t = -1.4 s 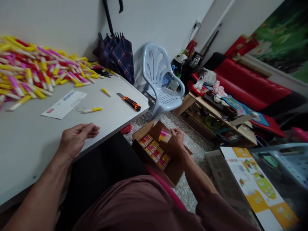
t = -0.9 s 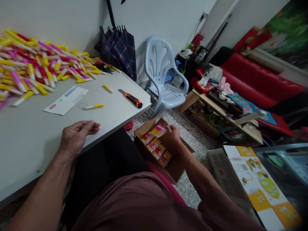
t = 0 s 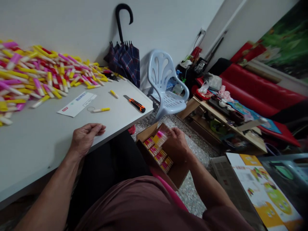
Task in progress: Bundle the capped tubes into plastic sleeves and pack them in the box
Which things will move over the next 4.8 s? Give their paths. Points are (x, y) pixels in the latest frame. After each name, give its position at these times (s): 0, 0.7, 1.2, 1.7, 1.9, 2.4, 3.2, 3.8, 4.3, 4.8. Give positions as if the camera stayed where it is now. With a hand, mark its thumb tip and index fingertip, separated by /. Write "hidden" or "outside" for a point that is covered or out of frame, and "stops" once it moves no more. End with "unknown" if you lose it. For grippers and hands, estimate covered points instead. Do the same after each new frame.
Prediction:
clear sleeve filled with capped tubes: (160, 137) (127, 139) (162, 130) (179, 134) (170, 143) (173, 127) (133, 138) (126, 138) (124, 141) (123, 138)
left hand: (103, 126)/(103, 126) (132, 137)/(134, 130) (137, 139)/(137, 136) (136, 144)/(135, 142) (135, 144)/(134, 143) (137, 139)/(138, 135) (122, 150)/(131, 151) (112, 151)/(122, 160) (111, 154)/(118, 160) (109, 150)/(115, 161)
right hand: (169, 130)/(169, 134) (147, 110)/(142, 116) (172, 116)/(170, 122) (187, 126)/(184, 129) (181, 130)/(179, 136) (193, 113)/(188, 115) (147, 117)/(144, 122) (138, 118)/(139, 123) (133, 119)/(134, 124) unknown

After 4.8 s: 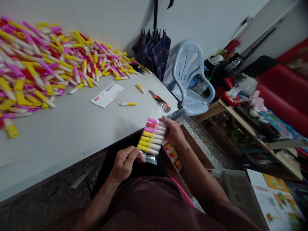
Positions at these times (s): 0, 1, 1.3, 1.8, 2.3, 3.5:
clear sleeve filled with capped tubes: (152, 138) (198, 138) (180, 141) (151, 144) (144, 151) (93, 130)
left hand: (139, 149)/(143, 160) (155, 151)/(154, 156) (165, 142)/(161, 134) (152, 146)/(153, 141) (144, 133)/(143, 134) (87, 115)/(89, 114)

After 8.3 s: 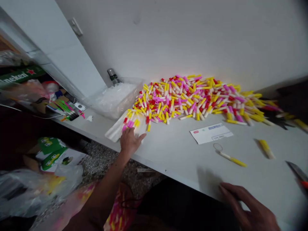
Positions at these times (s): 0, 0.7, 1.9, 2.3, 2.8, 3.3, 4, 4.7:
left hand: (145, 134)/(137, 130) (140, 133)/(135, 132) (136, 132)/(131, 134) (136, 133)/(134, 136) (137, 134)/(133, 137) (135, 134)/(134, 137) (136, 136)/(133, 139) (135, 119)/(131, 122)
right hand: (218, 190)/(214, 184) (210, 179)/(207, 175) stops

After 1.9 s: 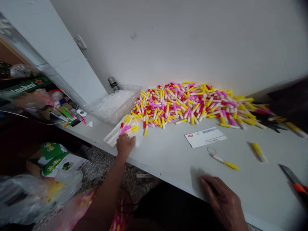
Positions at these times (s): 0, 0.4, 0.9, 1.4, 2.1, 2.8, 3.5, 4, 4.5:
empty clear plastic sleeve: (134, 133) (133, 133) (134, 133) (134, 134) (133, 133) (132, 134) (168, 156) (156, 150) (162, 152)
left hand: (133, 137)/(129, 138) (133, 138)/(132, 141) (134, 138)/(130, 142) (132, 138)/(131, 141) (133, 141)/(130, 144) (131, 124)/(127, 127) (153, 161)/(151, 164) (143, 156)/(144, 158) (145, 154)/(147, 157)
right hand: (204, 183)/(201, 178) (204, 182)/(201, 178) (204, 183)/(201, 179) (204, 182)/(201, 179) (204, 183)/(201, 179) (203, 182)/(201, 179) (204, 174)/(204, 165) (180, 150)/(188, 137) (175, 156)/(177, 147)

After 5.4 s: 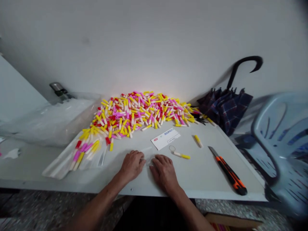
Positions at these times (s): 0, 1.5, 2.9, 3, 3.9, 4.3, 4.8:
empty clear plastic sleeve: (146, 164) (148, 160) (149, 160) stops
white printed card: (166, 138) (181, 140) (175, 164) stops
left hand: (144, 161)/(144, 161) (148, 159)/(149, 161) (150, 160)/(151, 162) stops
right hand: (153, 167)/(151, 162) (193, 137)/(198, 143) (189, 160)/(189, 163) (189, 160)/(189, 162) (190, 161)/(191, 166) stops

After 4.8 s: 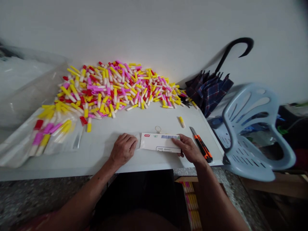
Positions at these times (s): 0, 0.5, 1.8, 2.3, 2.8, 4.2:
empty clear plastic sleeve: (136, 141) (133, 144) hidden hidden (113, 150) (103, 156)
white printed card: (160, 142) (149, 145) (121, 155) stops
small bunch of pink, yellow and red capped tubes: (48, 133) (48, 133) (38, 141) (48, 137) (62, 121) (73, 98)
right hand: (173, 139)/(174, 144) (156, 139)/(158, 145) (64, 137)/(34, 142) (55, 144)/(50, 142) (76, 116)/(75, 112) (80, 106)/(77, 101)

